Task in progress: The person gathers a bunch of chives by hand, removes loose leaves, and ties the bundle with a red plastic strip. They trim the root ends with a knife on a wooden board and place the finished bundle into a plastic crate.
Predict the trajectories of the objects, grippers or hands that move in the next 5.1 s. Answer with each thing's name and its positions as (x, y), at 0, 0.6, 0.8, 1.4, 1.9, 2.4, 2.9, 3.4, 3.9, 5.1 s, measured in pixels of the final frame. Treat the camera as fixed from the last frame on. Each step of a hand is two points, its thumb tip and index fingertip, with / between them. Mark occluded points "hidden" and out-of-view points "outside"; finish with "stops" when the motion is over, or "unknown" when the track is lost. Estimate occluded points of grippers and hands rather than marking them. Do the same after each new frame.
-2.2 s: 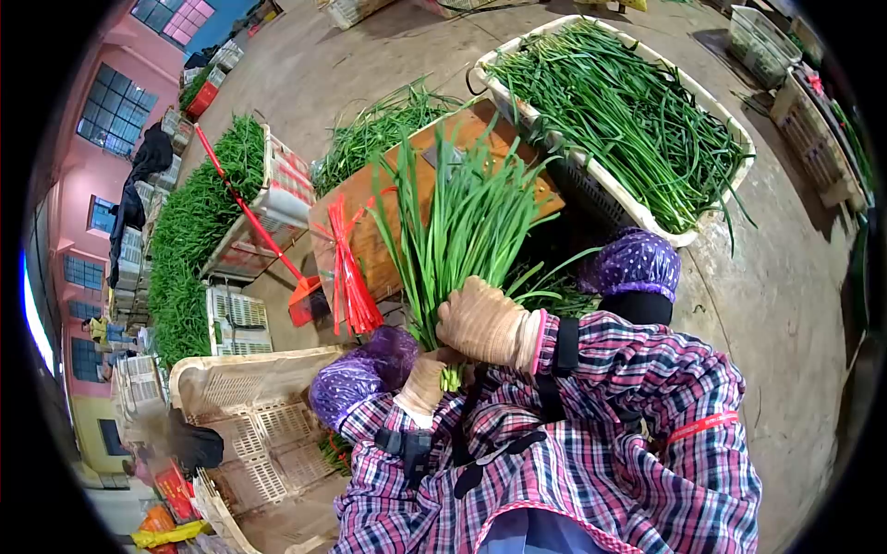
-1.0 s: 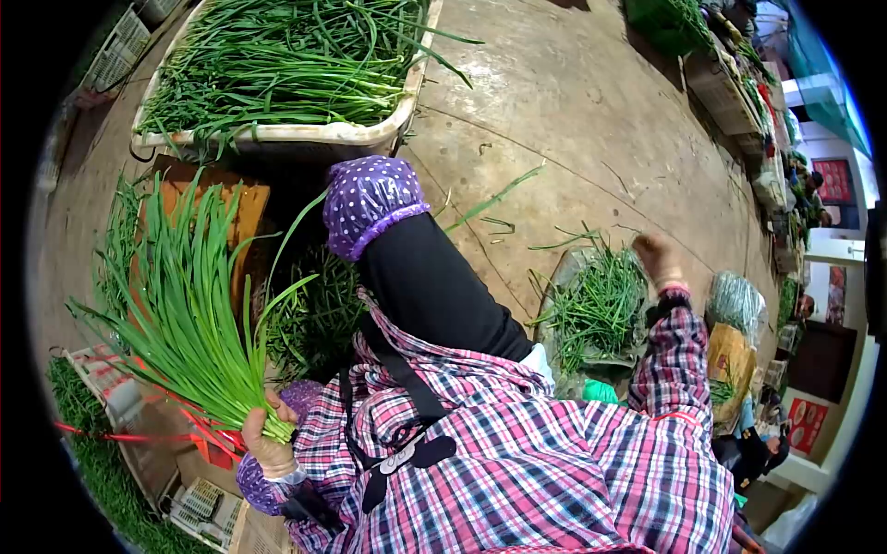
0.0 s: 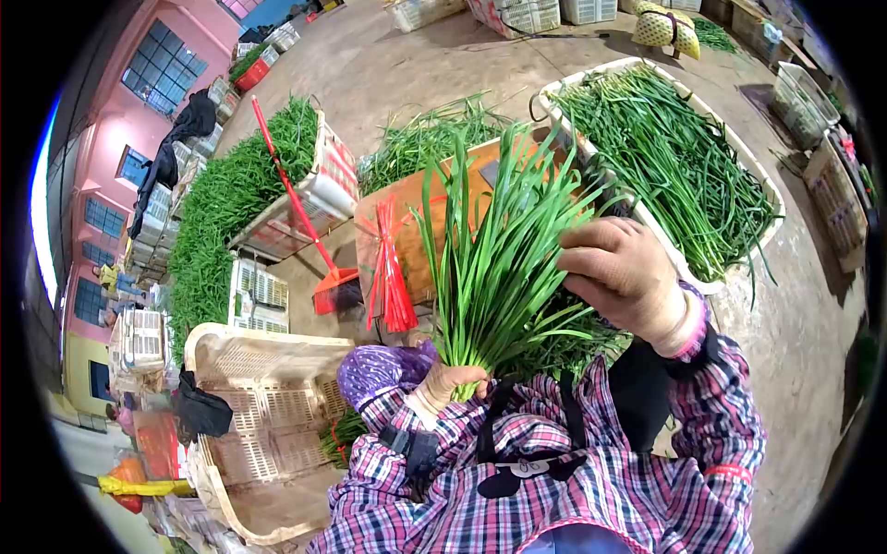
bunch of green chives: (492, 270) (500, 284) (493, 283) (505, 282) (499, 281) (488, 275) (504, 304) (521, 294) (516, 305) (510, 263)
left hand: (478, 373)/(488, 363) (485, 384)/(493, 379) (484, 378)/(490, 374) (495, 374)/(501, 367) (476, 379)/(482, 374) (475, 371)/(477, 363) (486, 372)/(485, 362) (496, 378)/(496, 369) (501, 381)/(495, 375) (477, 368)/(489, 360)
right hand: (578, 278)/(571, 262) (534, 224)/(527, 221) (544, 241)/(539, 237) (540, 274)/(539, 273) (641, 159)/(641, 153) outside (460, 243)/(456, 231) (496, 311)/(498, 298) (499, 320)/(499, 306) (638, 279)/(642, 275)

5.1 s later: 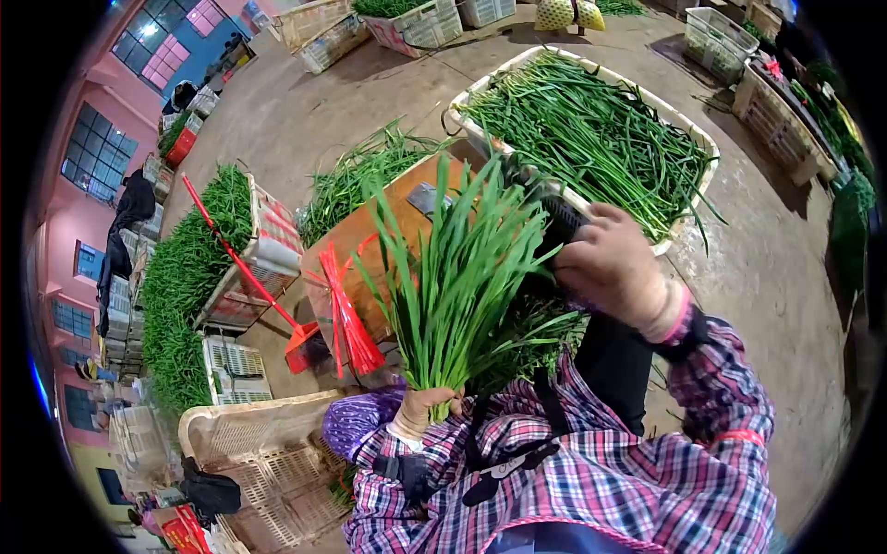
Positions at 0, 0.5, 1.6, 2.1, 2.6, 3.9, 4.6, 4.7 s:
bunch of green chives: (450, 284) (419, 291) (419, 307) (419, 306) (424, 330) (410, 322) (425, 336) (426, 332)
left hand: (446, 391)/(457, 379) (412, 397)/(432, 394) (404, 427)/(432, 418) (403, 436)/(435, 420) (410, 444)/(438, 433) (392, 455)/(423, 439) (401, 458)/(435, 442) (404, 455)/(438, 438)
right hand: (570, 270)/(573, 265) (714, 407)/(715, 407) (541, 193)/(537, 184) (506, 244)/(499, 232) (499, 174)/(503, 174) (513, 186)/(501, 169) (521, 189)/(520, 185) (524, 172)/(523, 168)

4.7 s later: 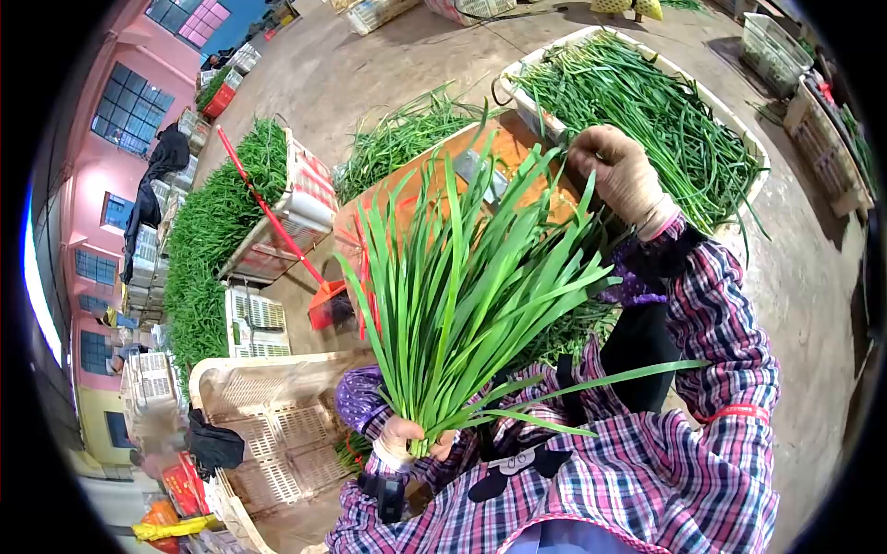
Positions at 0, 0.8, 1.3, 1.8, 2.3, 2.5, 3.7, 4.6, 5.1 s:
bunch of green chives: (455, 305) (432, 308) (427, 285) (464, 202) (508, 223) (514, 233) (452, 208) (354, 282) (326, 323)
left hand: (415, 431)/(452, 417) (418, 417)/(446, 414) (424, 395)/(437, 385) (375, 272)/(375, 203) (393, 275)/(427, 191) (400, 288)/(433, 204) (438, 263)/(417, 212) (339, 254)/(353, 241) (313, 313)/(323, 294)
right hand: (578, 150)/(577, 146) (533, 336)/(521, 318) (580, 287)/(566, 269) (500, 379)/(484, 369) (411, 320)/(380, 303) (453, 244)/(397, 249) (465, 234)/(431, 236) (442, 248)/(437, 242) (431, 351)/(440, 329)

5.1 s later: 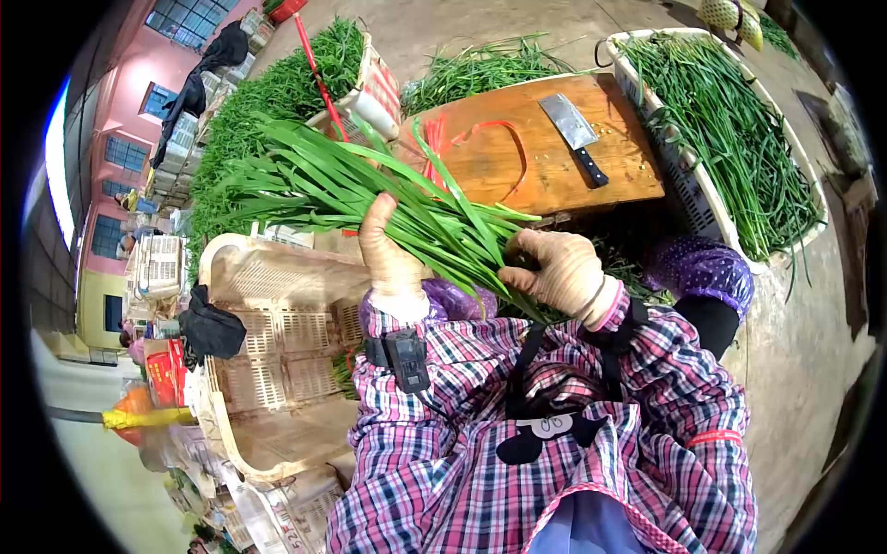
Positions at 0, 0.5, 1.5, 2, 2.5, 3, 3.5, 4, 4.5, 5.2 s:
bunch of green chives: (395, 208) (388, 246) (376, 251) (402, 243) (390, 247) (407, 251) (412, 254) (408, 255) (407, 253) (415, 239)
left hand: (384, 193)/(399, 176) (372, 223)/(386, 203) (306, 234)/(306, 210) (325, 220)/(334, 213) (325, 221)/(346, 202) (333, 216)/(355, 198) (342, 217)/(362, 200) (331, 214)/(351, 222) (330, 216)/(341, 199) (357, 202)/(374, 175)
right hand: (503, 268)/(516, 249) (512, 251)/(519, 240) (571, 292)/(563, 269) (551, 265)/(550, 243) (603, 276)/(589, 267) (534, 261)/(518, 241) (555, 289)/(552, 273) (629, 282)/(622, 279) (558, 310)/(559, 305) (593, 276)/(595, 268)

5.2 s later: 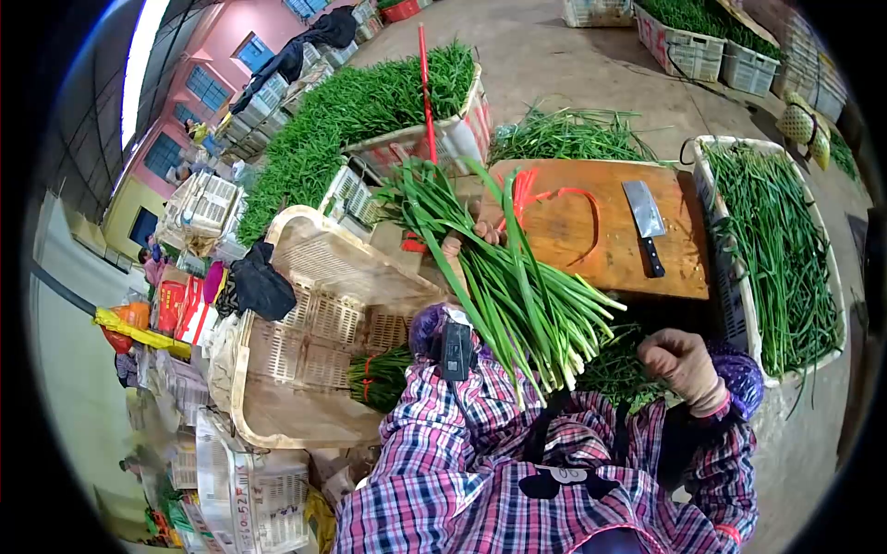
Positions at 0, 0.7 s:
bunch of green chives: (499, 277) (634, 222)
left hand: (460, 227)/(480, 209) (660, 174)/(648, 181)
right hand: (641, 352)/(641, 347) (642, 261)/(617, 229)

